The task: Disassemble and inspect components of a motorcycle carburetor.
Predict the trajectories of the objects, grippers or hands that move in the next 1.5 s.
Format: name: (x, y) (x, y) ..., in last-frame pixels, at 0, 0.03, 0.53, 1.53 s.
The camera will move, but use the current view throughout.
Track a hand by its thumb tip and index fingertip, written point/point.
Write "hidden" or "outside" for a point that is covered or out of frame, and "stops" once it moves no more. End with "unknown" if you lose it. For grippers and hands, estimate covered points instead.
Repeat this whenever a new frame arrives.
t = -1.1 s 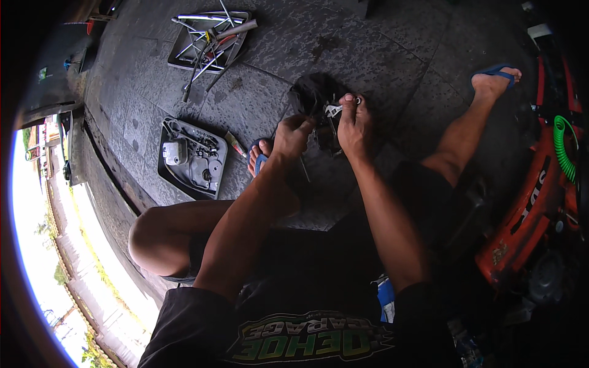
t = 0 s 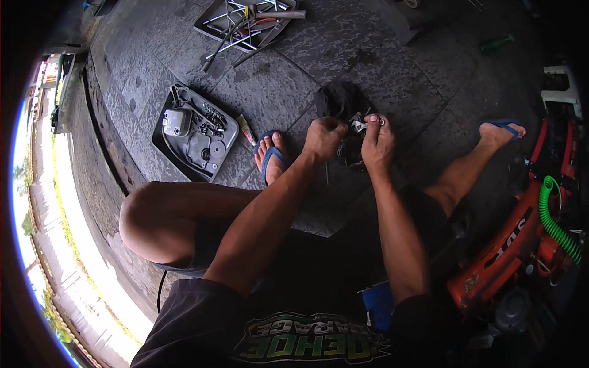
L-shaped hex key: (327, 163) (326, 163) (328, 165) (325, 140)
left hand: (346, 123)/(343, 125) (346, 123)/(342, 125) (345, 124)/(343, 127) (324, 143)/(334, 152)

